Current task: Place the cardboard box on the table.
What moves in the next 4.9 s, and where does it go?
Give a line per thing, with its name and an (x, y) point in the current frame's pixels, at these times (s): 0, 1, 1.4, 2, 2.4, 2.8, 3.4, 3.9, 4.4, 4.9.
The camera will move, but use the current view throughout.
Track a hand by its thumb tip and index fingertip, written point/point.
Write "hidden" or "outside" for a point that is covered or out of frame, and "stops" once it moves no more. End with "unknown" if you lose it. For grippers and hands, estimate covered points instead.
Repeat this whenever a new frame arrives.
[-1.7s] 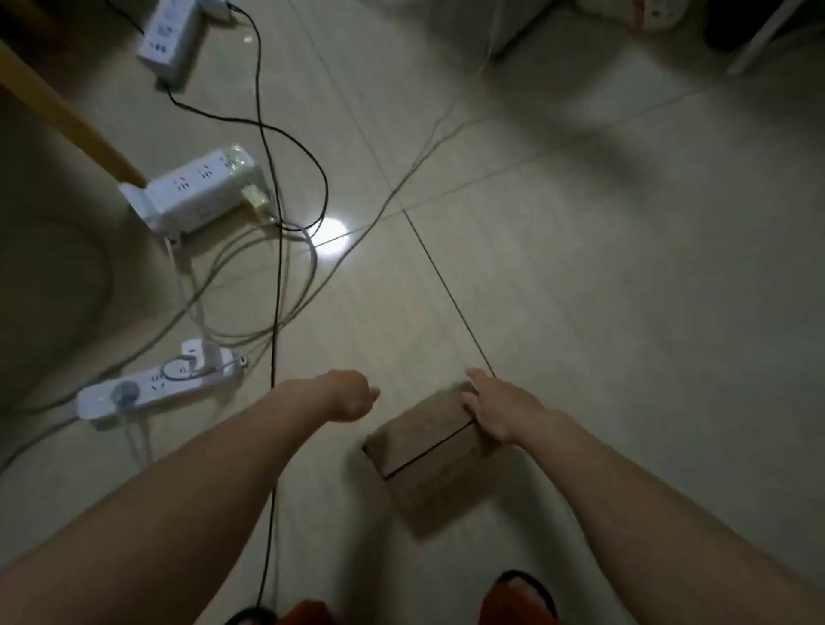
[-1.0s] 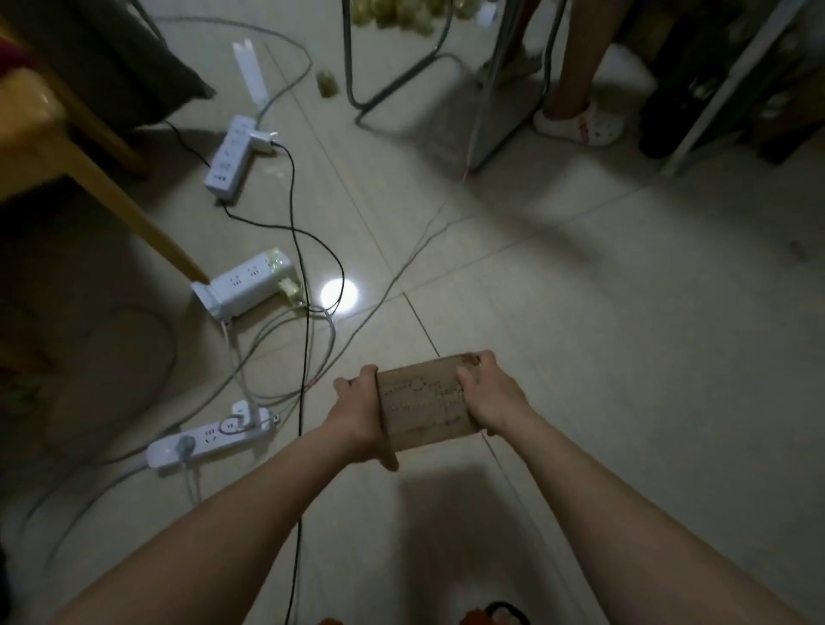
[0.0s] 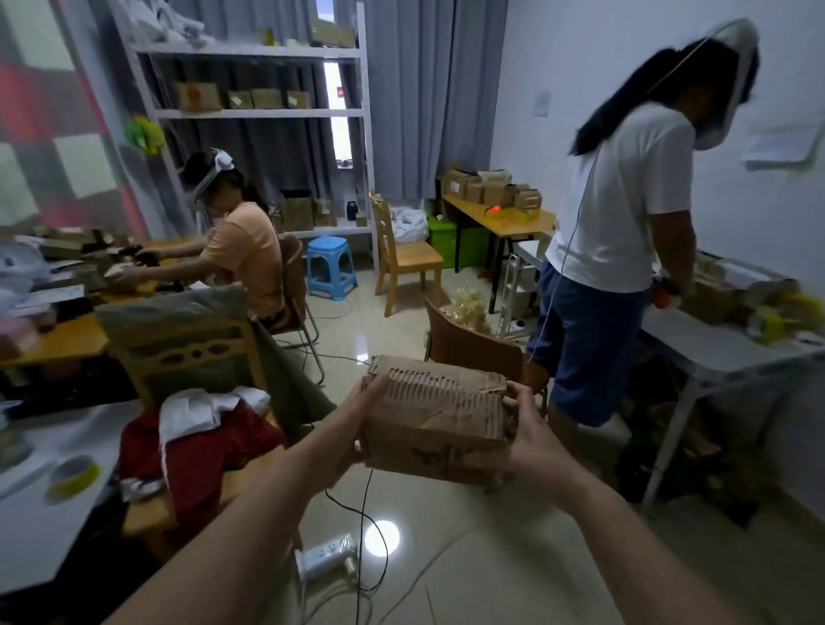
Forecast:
small worn cardboard box: (433, 420) (397, 285) (397, 244) (396, 212) (386, 182) (395, 178) (433, 170) (454, 168) (469, 170) (490, 178)
left hand: (390, 382)/(397, 391) (370, 263)/(385, 280) (377, 226)/(389, 239) (380, 197)/(388, 206) (374, 169)/(380, 178) (384, 166)/(390, 176) (426, 159)/(428, 167) (450, 161)/(454, 169) (464, 160)/(468, 174) (485, 173)/(488, 183)
right hand: (462, 455)/(493, 376) (422, 269)/(427, 266) (421, 232)/(419, 233) (414, 202)/(415, 204) (404, 175)/(402, 178) (411, 173)/(413, 173) (447, 170)/(446, 169) (468, 168)/(467, 168) (482, 170)/(482, 171) (503, 181)/(502, 180)

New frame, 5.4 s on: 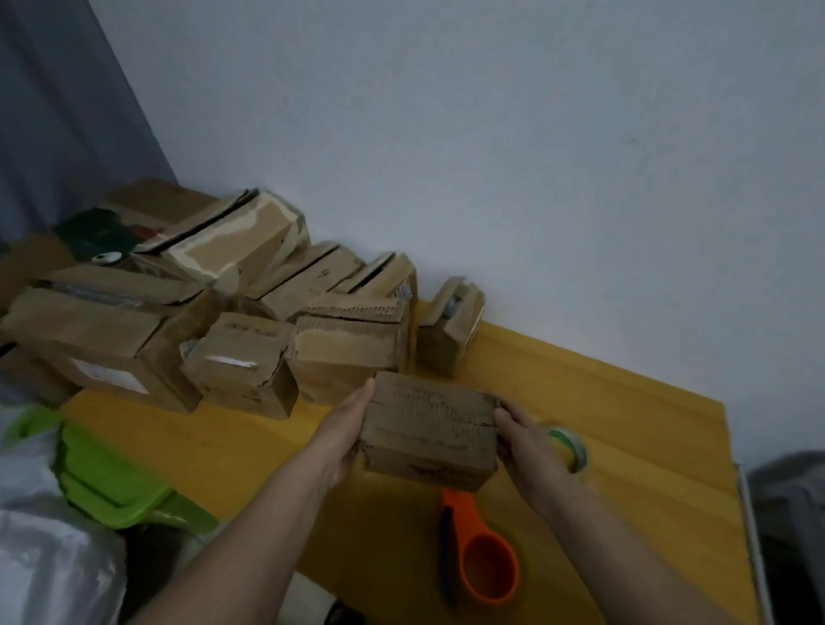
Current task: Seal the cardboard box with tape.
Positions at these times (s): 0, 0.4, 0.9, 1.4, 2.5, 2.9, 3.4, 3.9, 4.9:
small worn cardboard box: (429, 430) (377, 433) (388, 458) (413, 465) (448, 464) (448, 464) (448, 464) (452, 457) (459, 469)
orange and blue tape dispenser: (477, 548) (477, 548) (466, 542) (505, 532) (522, 489) (511, 500) (499, 467) (484, 456) (494, 461)
left hand: (377, 379)/(389, 387) (361, 421)/(356, 398) (378, 488)/(378, 404) (384, 488)/(408, 419) (476, 426)/(483, 440) (432, 434)/(432, 437) (415, 422)/(420, 431) (418, 432)/(421, 446) (415, 509)/(438, 415)
right hand: (494, 409)/(481, 397) (439, 436)/(436, 433) (454, 518)/(485, 528) (482, 550)/(496, 561) (518, 475)/(526, 495) (502, 480)/(507, 500) (474, 444)/(507, 461) (457, 427)/(495, 434) (468, 425)/(502, 446)

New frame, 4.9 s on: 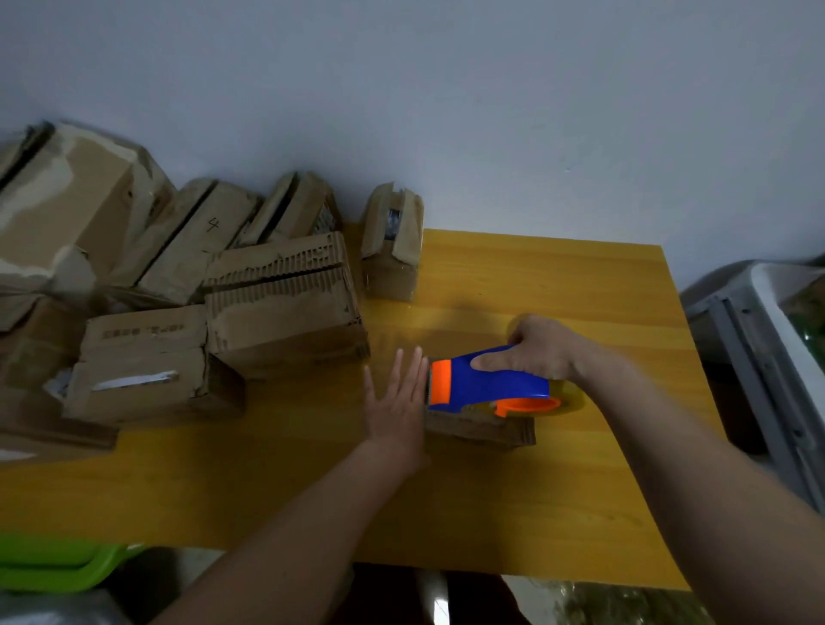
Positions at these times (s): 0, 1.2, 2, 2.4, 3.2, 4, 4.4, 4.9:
small worn cardboard box: (474, 412) (509, 413) (521, 415) (504, 412) (504, 403) (505, 405) (507, 403) (507, 397)
orange and blue tape dispenser: (498, 384) (553, 388) (594, 422) (591, 427) (623, 429) (609, 422) (626, 425) (592, 410)
left hand: (426, 454)/(420, 353) (514, 439)/(458, 353) (501, 438)/(475, 360) (528, 464)/(504, 362) (532, 439)/(498, 351) (517, 407)/(450, 340) (514, 402)/(452, 339) (517, 393)/(453, 337)
right hand: (465, 359)/(503, 366) (528, 372)/(560, 375) (590, 418)/(591, 419) (588, 428)/(583, 419) (607, 428)/(607, 417) (600, 421)/(592, 413) (602, 419)/(618, 419) (582, 398)/(603, 402)

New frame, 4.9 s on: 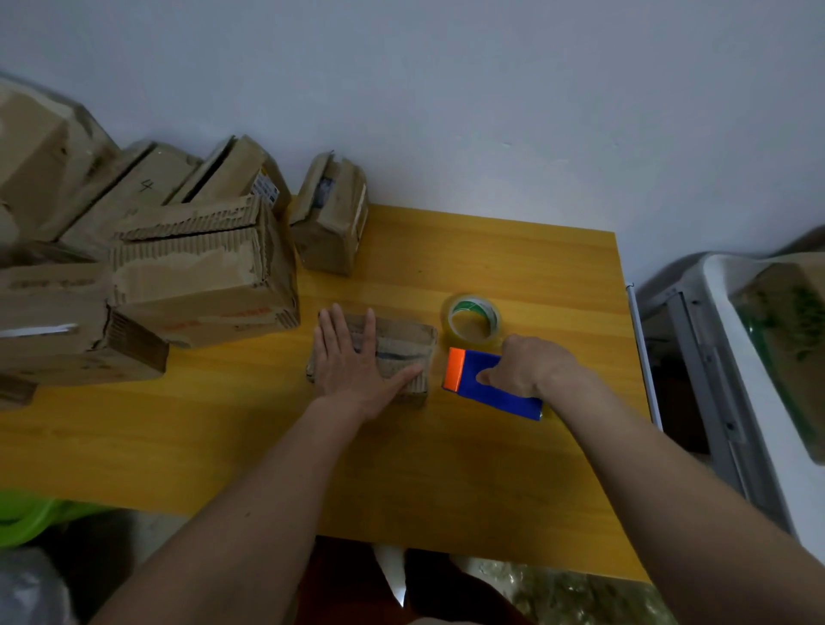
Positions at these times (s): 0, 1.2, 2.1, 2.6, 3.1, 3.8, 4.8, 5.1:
small worn cardboard box: (374, 356) (375, 358) (380, 371) (379, 372) (375, 368) (369, 385) (371, 367) (382, 361)
orange and blue tape dispenser: (495, 384) (509, 408) stops
left hand: (420, 363)/(364, 305) (320, 351)/(311, 336) (326, 352)/(327, 355) (326, 350)/(330, 361) (325, 356)/(333, 346) (354, 323)/(357, 323) (361, 421)/(359, 347) (363, 426)/(381, 375)
right hand: (486, 371)/(506, 376) (423, 359)/(438, 333) (358, 389)/(403, 382) (372, 386)/(410, 372) (386, 366)/(411, 337) (378, 401)/(388, 379) (350, 429)/(366, 361) (367, 423)/(372, 391)

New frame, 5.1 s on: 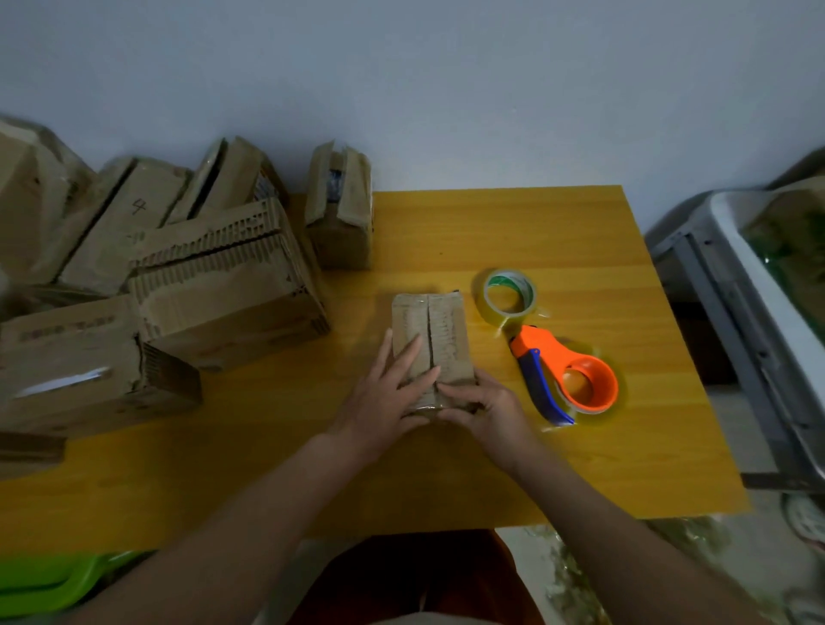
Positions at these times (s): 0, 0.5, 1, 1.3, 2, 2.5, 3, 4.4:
orange and blue tape dispenser: (565, 374) (564, 371) (564, 369) (558, 381) (550, 407) (566, 438) (547, 379) (576, 381)
left hand: (432, 418)/(439, 364) (452, 388)/(443, 402) (467, 362)/(467, 333) (507, 350)/(529, 316) (483, 373)/(496, 370) (403, 407)/(408, 408) (387, 403)/(397, 411) (438, 454)/(436, 385)
right hand: (436, 415)/(434, 382) (517, 372)/(546, 367) (563, 402)/(581, 400) (582, 423)/(573, 403) (557, 419)/(547, 413) (556, 456)/(560, 440) (515, 388)/(558, 367) (552, 379)/(582, 369)

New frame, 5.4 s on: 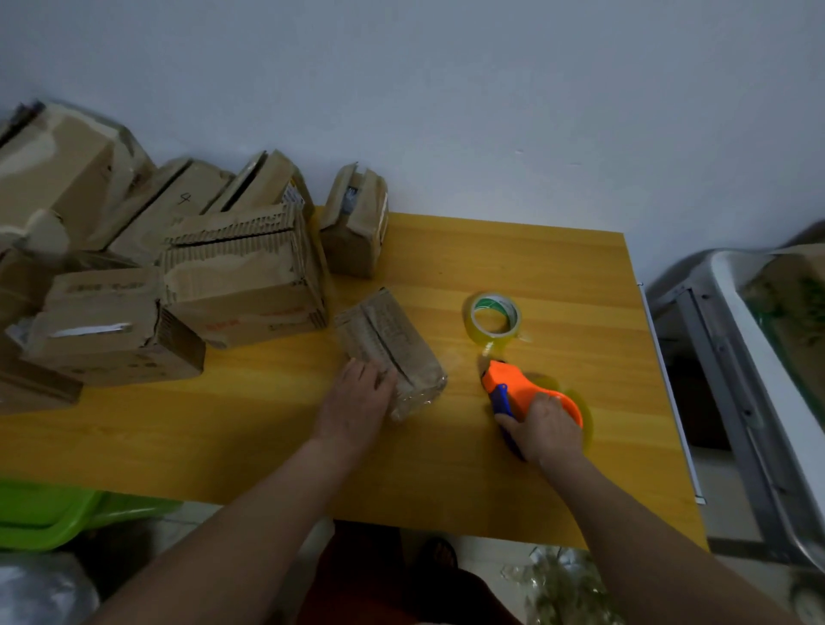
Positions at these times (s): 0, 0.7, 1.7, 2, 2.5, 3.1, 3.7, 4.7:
small worn cardboard box: (391, 353) (388, 379) (391, 376) (391, 377) (391, 380) (420, 376) (437, 365) (433, 353)
orange and blue tape dispenser: (532, 406) (536, 402) (536, 402) (536, 402) (536, 402) (536, 402) (531, 401) (528, 427)
left hand: (365, 441)/(379, 390) (435, 418)/(400, 336) (441, 410)/(409, 332) (443, 403)/(398, 320) (446, 398)/(396, 321) (450, 440)/(410, 343) (466, 418)/(454, 354) (470, 380)/(496, 371)
right hand: (501, 413)/(538, 405) (419, 379)/(428, 365) (439, 349)/(449, 317) (423, 338)/(414, 345) (427, 342)/(423, 347) (463, 350)/(456, 341) (507, 395)/(529, 386) (559, 462)/(541, 447)

